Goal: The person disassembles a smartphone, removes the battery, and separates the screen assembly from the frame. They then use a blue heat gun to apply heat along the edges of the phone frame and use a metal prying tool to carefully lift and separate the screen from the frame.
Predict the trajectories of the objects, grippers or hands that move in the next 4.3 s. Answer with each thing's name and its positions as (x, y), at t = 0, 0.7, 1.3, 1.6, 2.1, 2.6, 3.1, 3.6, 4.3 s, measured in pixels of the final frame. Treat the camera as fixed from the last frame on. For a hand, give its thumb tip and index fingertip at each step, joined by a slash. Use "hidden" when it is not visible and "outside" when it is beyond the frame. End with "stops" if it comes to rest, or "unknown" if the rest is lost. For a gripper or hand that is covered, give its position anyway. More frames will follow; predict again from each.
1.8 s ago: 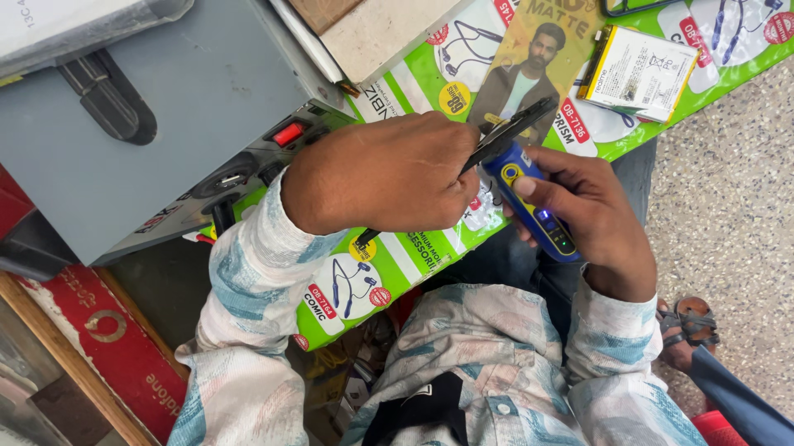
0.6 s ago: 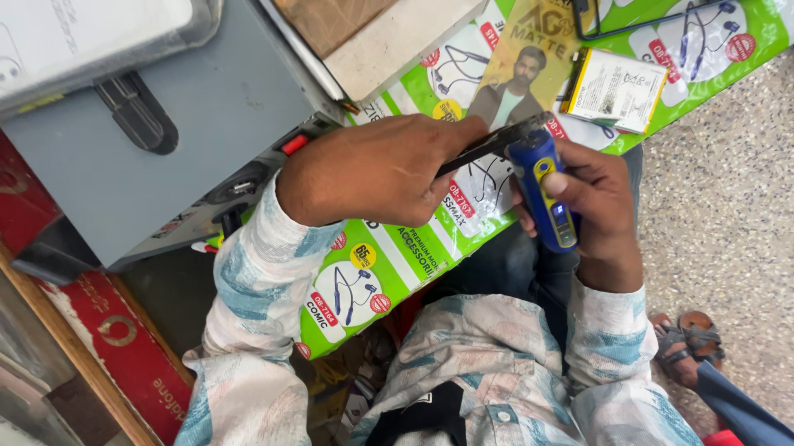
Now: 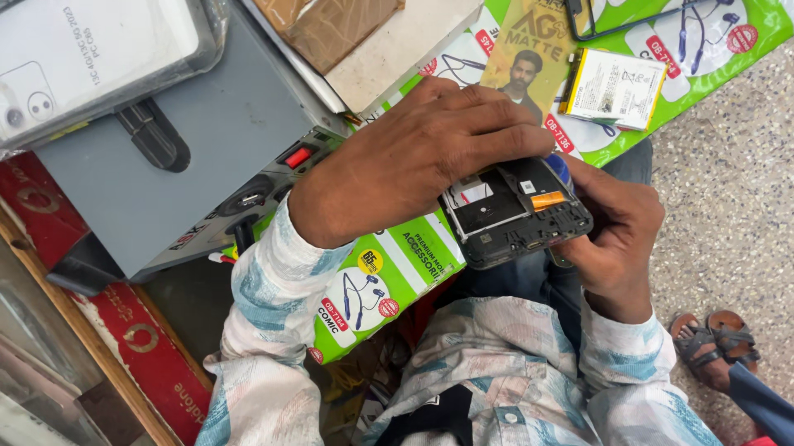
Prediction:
black smartphone frame: (496, 204) (443, 183) (428, 191) (423, 187) (428, 184) (441, 184) (432, 179) (476, 174) (485, 168)
blue handheld electric tool: (561, 180) (536, 185) (528, 195) (523, 190) (520, 189) (526, 185) (528, 185) (573, 209) (577, 216)
left hand: (478, 162)/(543, 138) (459, 204)/(453, 178) (454, 222)/(410, 220) (448, 216)/(410, 218) (456, 216)/(435, 205) (469, 213)/(442, 193) (420, 198)/(440, 182) (439, 156)/(527, 122) (451, 149)/(526, 114)
right hand: (549, 218)/(556, 161) (531, 183)/(522, 144) (520, 201)/(515, 156) (513, 195)/(507, 154) (509, 189)/(502, 150) (520, 178)/(515, 143) (520, 182)/(515, 142) (551, 219)/(595, 161) (550, 224)/(598, 164)

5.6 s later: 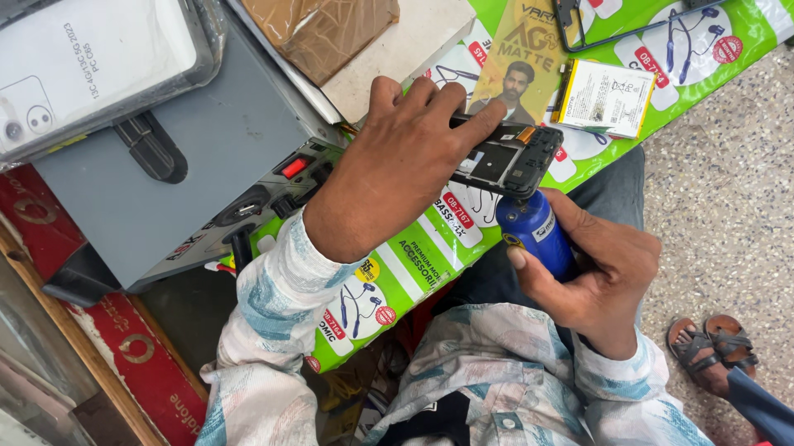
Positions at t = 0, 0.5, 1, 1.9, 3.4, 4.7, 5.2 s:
black smartphone frame: (484, 155) (491, 147) (485, 172) (474, 215) (460, 187) stops
blue handheld electric tool: (536, 235) (561, 223) (579, 199) (599, 142) (549, 89) stops
left hand: (448, 147)/(497, 97) (452, 149)/(497, 94) (467, 197)/(513, 163) (465, 232)/(512, 209) (468, 181)/(462, 147) (463, 189)/(457, 141) (463, 189)/(458, 138)
right hand: (519, 246)/(547, 190) (549, 227)/(567, 179) (575, 196)/(575, 150) (595, 136)/(602, 86) (758, 1)/outside outside outside/(455, 3)

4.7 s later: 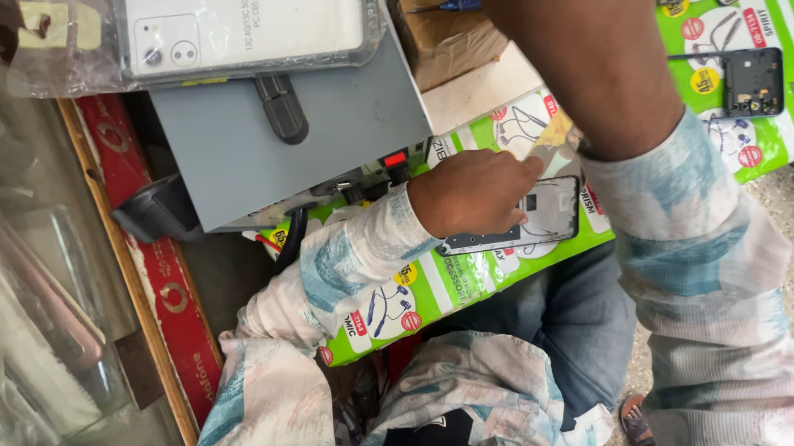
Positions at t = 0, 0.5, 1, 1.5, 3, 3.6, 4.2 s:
black smartphone frame: (516, 221) (516, 221) (506, 221) hidden (499, 287) stops
metal tweezers: hidden hidden hidden (604, 231) (642, 305) (625, 326) (632, 318)
left hand: (520, 220)/(526, 176) (521, 219)/(527, 173) (512, 217)/(514, 184) (628, 266)/(631, 233) (533, 256)/(529, 248) (529, 253)/(521, 246) (529, 252)/(522, 247)
right hand: (527, 9)/(527, 15) (593, 60)/(592, 62) outside (603, 273)/(610, 267) (607, 276)/(641, 295) (592, 289)/(626, 311) (600, 286)/(633, 305)

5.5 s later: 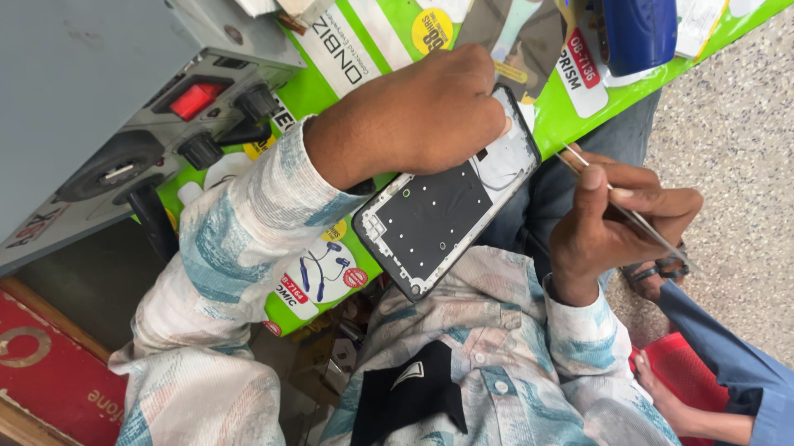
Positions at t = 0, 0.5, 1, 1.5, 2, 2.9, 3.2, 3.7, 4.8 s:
metal tweezers: (627, 208) (620, 219) (605, 212) (614, 210) (615, 210) (640, 204) (629, 219) (618, 222) (605, 199)
right hand: (589, 166)/(632, 195) (570, 166)/(618, 189) (559, 156)/(598, 186) (565, 158)/(602, 191) (560, 149)/(597, 183) (590, 160)/(635, 186) (570, 172)/(619, 191) (561, 174)/(604, 196) (544, 149)/(572, 188)

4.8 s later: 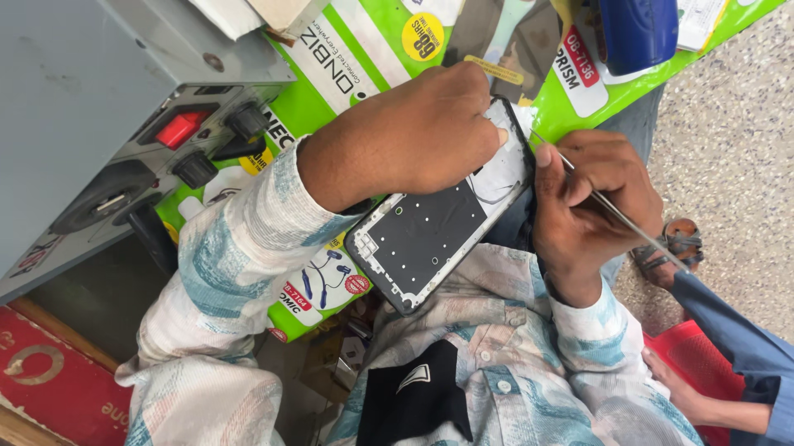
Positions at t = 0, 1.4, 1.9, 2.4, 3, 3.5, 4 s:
metal tweezers: (610, 204) (620, 236) (605, 224) (600, 206) (616, 232) (605, 222) (607, 221)
right hand: (546, 150)/(575, 192) (561, 181)/(593, 222) (542, 160)/(569, 205) (545, 149)/(572, 197) (558, 173)/(587, 217) (544, 162)/(573, 209) (545, 159)/(573, 207)

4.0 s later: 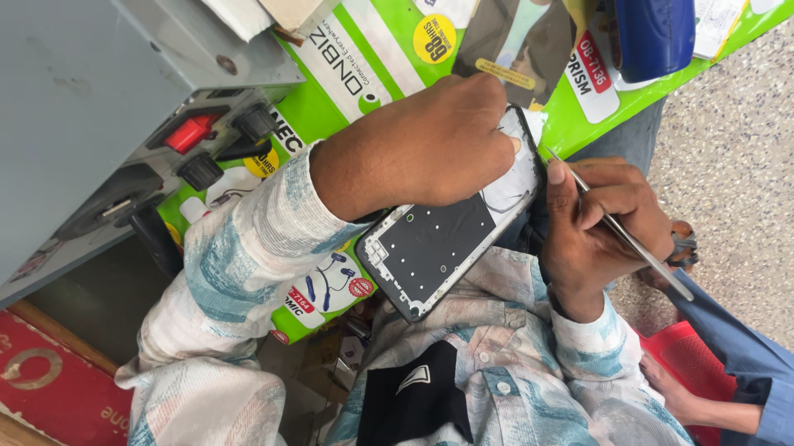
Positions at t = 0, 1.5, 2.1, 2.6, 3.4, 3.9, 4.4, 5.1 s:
metal tweezers: (618, 225) (597, 187) (610, 180) (626, 198) (633, 196) (616, 190) (610, 171) (627, 176)
right hand: (555, 162)/(583, 211) (539, 129)/(564, 184) (547, 131)/(577, 184) (558, 149)/(586, 205) (549, 137)/(587, 190) (541, 127)/(573, 188) (540, 123)/(571, 180) (543, 123)/(580, 178)

